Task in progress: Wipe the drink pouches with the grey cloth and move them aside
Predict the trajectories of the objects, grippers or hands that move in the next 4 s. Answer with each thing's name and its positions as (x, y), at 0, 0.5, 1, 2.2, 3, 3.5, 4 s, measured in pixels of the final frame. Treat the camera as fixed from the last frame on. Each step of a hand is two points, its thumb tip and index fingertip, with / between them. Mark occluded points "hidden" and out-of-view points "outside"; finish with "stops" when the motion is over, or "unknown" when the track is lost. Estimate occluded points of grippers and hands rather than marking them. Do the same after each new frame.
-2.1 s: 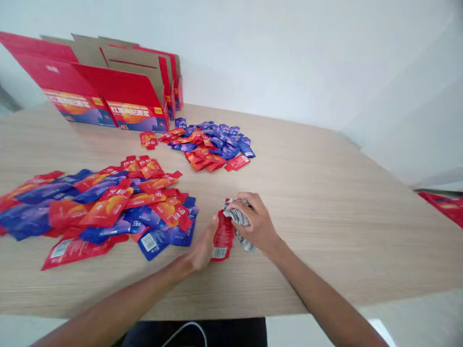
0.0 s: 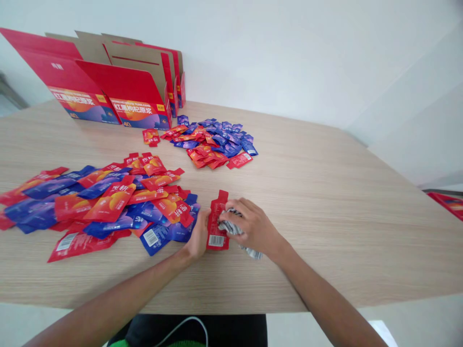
grey striped cloth: (234, 228) (263, 222) hidden (230, 233) (227, 237) (232, 233) (240, 223)
red drink pouch: (218, 222) (219, 215) (225, 218) (225, 220) (225, 218) (225, 221) (229, 230)
left hand: (215, 208)/(225, 212) (216, 201)/(231, 207) (224, 211)/(234, 209) (219, 208)/(230, 216) (217, 209)/(228, 218) (220, 209)/(229, 217) (224, 210)/(239, 215)
right hand: (226, 228)/(221, 222) (261, 192)/(250, 189) unknown

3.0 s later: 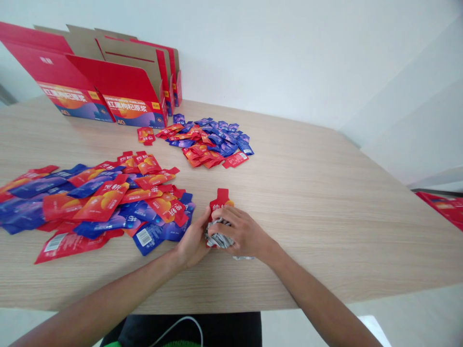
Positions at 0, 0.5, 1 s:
grey striped cloth: (221, 236) (226, 232) (235, 222)
red drink pouch: (220, 217) (220, 220) (223, 229)
left hand: (212, 208)/(223, 217) (215, 208)/(223, 216) (219, 210)/(233, 214)
right hand: (214, 239)/(210, 235) (216, 236)/(215, 231) (225, 226)/(223, 220)

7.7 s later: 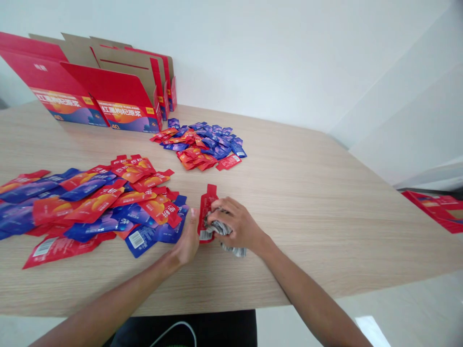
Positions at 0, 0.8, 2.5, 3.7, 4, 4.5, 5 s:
grey striped cloth: (221, 230) (218, 232) (230, 219) (217, 236) (231, 218) (219, 234) (232, 212)
red drink pouch: (208, 213) hidden (218, 221) (207, 214) (214, 227) (206, 212) (156, 186)
right hand: (211, 230)/(209, 225) (207, 234)/(205, 229) (222, 208)/(217, 204) (208, 238)/(205, 233) (220, 209)/(217, 205) (206, 233)/(204, 226) (229, 202)/(223, 194)

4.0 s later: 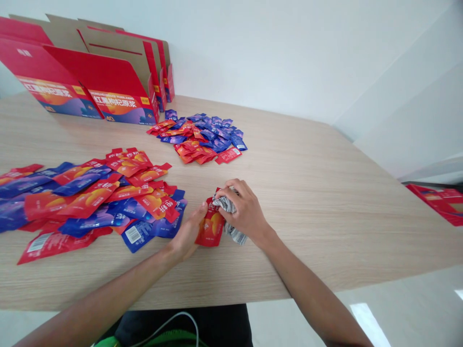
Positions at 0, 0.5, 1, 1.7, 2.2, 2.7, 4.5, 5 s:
grey striped cloth: (229, 213) (218, 228) (231, 207) (231, 209) (226, 216) (225, 217) (226, 217) (221, 225)
red drink pouch: (212, 222) (204, 207) (150, 181) (128, 192) (123, 198) stops
left hand: (211, 202)/(219, 204) (201, 193)/(211, 201) (161, 178)/(140, 151) (131, 182)/(134, 174) (185, 194)/(191, 189) (211, 140)/(204, 129) (208, 202)/(215, 207) (203, 199)/(205, 207)
right hand: (219, 203)/(215, 199) (204, 228)/(201, 221) (227, 196)/(221, 188) (225, 197)/(218, 191) (215, 206)/(212, 199) (213, 204)/(212, 197) (218, 205)/(213, 200) (210, 225)/(207, 221)

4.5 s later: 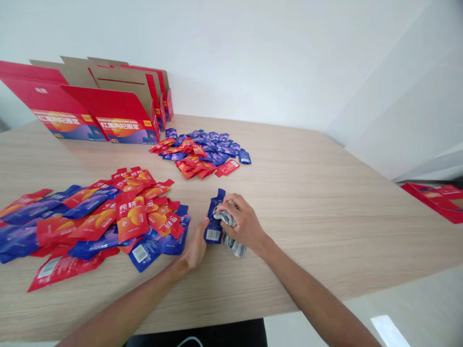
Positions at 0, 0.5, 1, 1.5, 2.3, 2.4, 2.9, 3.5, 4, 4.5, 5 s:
grey striped cloth: (230, 229) (226, 237) (235, 224) (227, 240) (234, 224) (232, 230) (234, 222) (229, 240) (231, 234) (239, 221) (233, 227)
blue drink pouch: (215, 218) (213, 214) (219, 224) (218, 219) (218, 221) (214, 217) (216, 218) (209, 215) (211, 216) (218, 220) (218, 234)
left hand: (212, 215)/(218, 220) (207, 213)/(209, 221) (217, 218)/(224, 231) (216, 224)/(217, 226) (215, 220)/(225, 229) (209, 216)/(216, 223) (210, 217)/(215, 220) (200, 215)/(205, 218) (202, 214)/(209, 215) (210, 216)/(218, 215) (213, 217)/(223, 217)
right hand: (221, 218)/(216, 214) (215, 239)/(212, 235) (230, 209)/(224, 203) (215, 234)/(212, 231) (231, 209)/(225, 203) (224, 220)/(217, 215) (229, 210)/(222, 205) (216, 240)/(213, 237) (219, 232)/(216, 230) (230, 210)/(223, 207) (223, 221)/(217, 218)

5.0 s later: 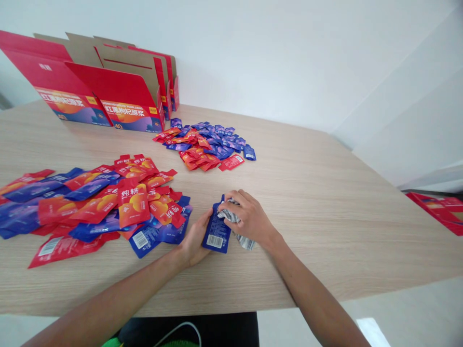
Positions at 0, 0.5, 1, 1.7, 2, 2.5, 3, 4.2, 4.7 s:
grey striped cloth: (234, 221) (245, 207) (251, 210) (226, 230) (219, 242) (229, 227) (216, 248) (231, 223) (226, 229)
blue drink pouch: (218, 227) (217, 222) (213, 229) (212, 229) (206, 222) (213, 234) (209, 222) (215, 232) (212, 243)
left hand: (215, 210)/(225, 210) (211, 212)/(227, 206) (218, 211)/(227, 203) (203, 205)/(219, 210) (195, 199)/(213, 194) (208, 205)/(226, 207) (198, 198)/(217, 197) (208, 204)/(221, 202) (208, 205)/(221, 209)
right hand: (225, 215)/(219, 211) (245, 196)/(239, 191) (258, 189)/(253, 182) (214, 229)/(210, 226) (207, 249)/(205, 243) (218, 213)/(213, 209) (206, 256)/(204, 249) (223, 211)/(216, 206) (213, 226)/(209, 220)

